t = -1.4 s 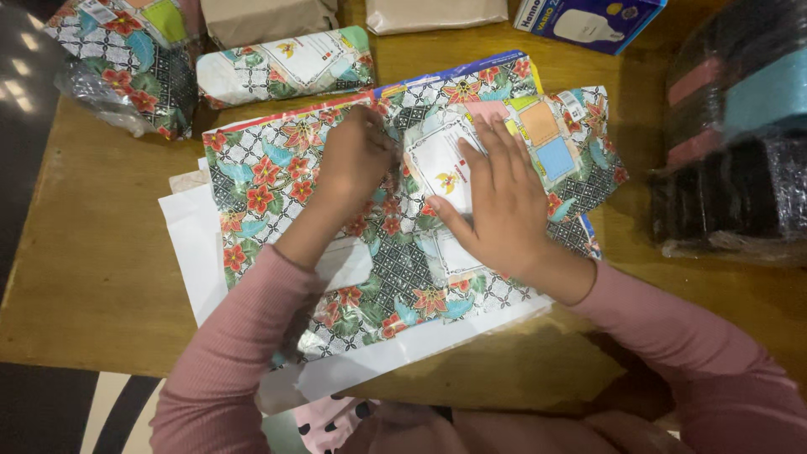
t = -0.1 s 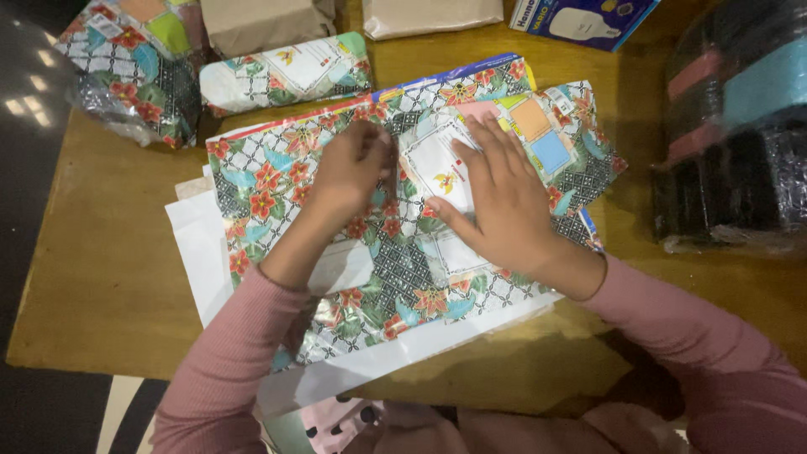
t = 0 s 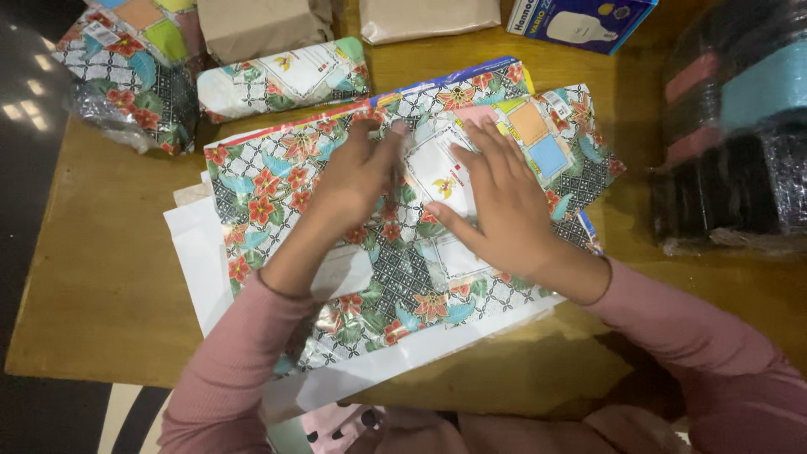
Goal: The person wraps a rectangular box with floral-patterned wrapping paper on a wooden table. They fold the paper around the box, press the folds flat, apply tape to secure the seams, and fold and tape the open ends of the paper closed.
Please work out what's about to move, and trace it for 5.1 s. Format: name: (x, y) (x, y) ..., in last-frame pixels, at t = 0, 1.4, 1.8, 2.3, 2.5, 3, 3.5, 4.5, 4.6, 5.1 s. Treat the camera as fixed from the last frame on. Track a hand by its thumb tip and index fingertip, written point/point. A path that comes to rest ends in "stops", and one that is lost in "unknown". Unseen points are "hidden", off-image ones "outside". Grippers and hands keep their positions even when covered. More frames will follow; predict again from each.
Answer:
box partly wrapped in floral paper: (502, 154) (489, 185) (483, 188) (488, 182) (489, 177) (503, 171) (506, 150) (466, 73) (473, 75) (512, 97)
left hand: (397, 148)/(375, 138) (405, 159)/(374, 117) (396, 161)/(377, 127) (432, 186)/(409, 125) (430, 189)/(408, 116) (432, 175)/(412, 139) (414, 207)/(427, 121) (439, 193)/(397, 97) (448, 205)/(404, 111) (431, 227)/(430, 139)
right hand: (432, 209)/(458, 148) (534, 247)/(513, 112) (530, 241)/(509, 165) (467, 250)/(453, 192) (473, 240)/(453, 183) (487, 229)/(462, 186) (505, 226)/(473, 208) (511, 203)/(529, 132) (510, 200)/(535, 125) (511, 189)/(512, 147)

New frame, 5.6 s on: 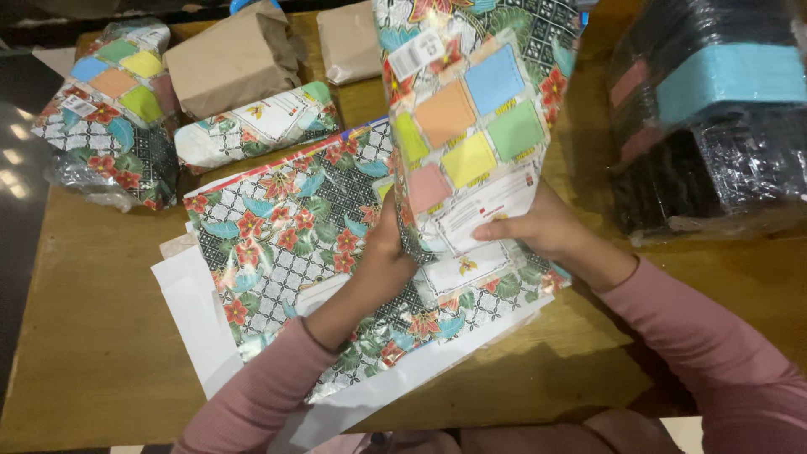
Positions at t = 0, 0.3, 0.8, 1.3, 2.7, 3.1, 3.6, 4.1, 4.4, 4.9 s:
box partly wrapped in floral paper: (472, 141) (482, 161) (475, 184) (463, 181) (462, 181) (465, 183) (465, 188) (455, 195) (448, 195) (458, 188)
left hand: (414, 252)/(402, 173) (403, 254)/(423, 200) (421, 278)/(414, 196) (430, 267)/(400, 161) (429, 259)/(406, 173) (426, 264)/(410, 174) (420, 277)/(434, 149) (396, 194)/(405, 210) (379, 164)/(381, 193) (386, 247)/(348, 174)
right hand: (480, 233)/(469, 178) (468, 247)/(465, 201) (457, 254)/(445, 217) (453, 257)/(439, 218) (496, 232)/(482, 190) (493, 244)/(483, 191) (493, 243)/(485, 209) (491, 244)/(476, 170) (490, 244)/(473, 172) (487, 246)/(480, 198)

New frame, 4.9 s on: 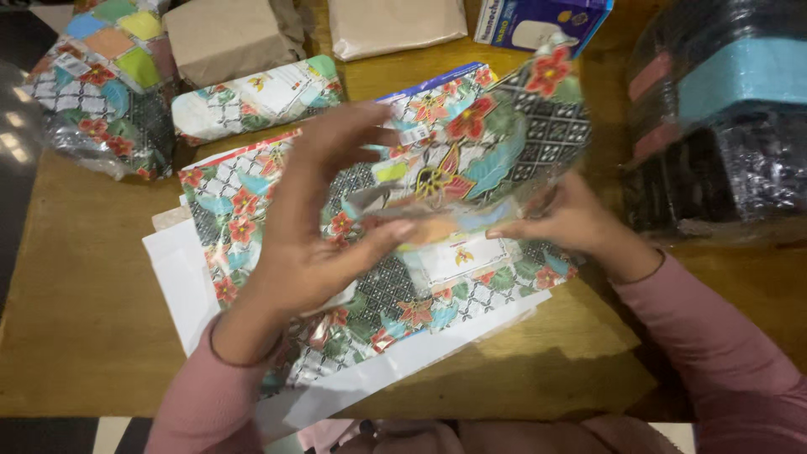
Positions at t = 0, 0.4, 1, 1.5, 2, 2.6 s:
box partly wrapped in floral paper: (469, 179) (474, 195) (482, 186) (489, 187) (488, 184) (494, 196)
left hand: (392, 236)/(358, 155) (423, 249)/(374, 201) (410, 185)/(429, 159) (429, 144)/(428, 114) (371, 158)/(369, 160) (415, 204)/(430, 171)
right hand: (495, 240)/(491, 191) (505, 239)/(500, 181) (511, 234)/(502, 186) (515, 233)/(505, 172) (510, 235)/(501, 193) (498, 230)/(492, 170)

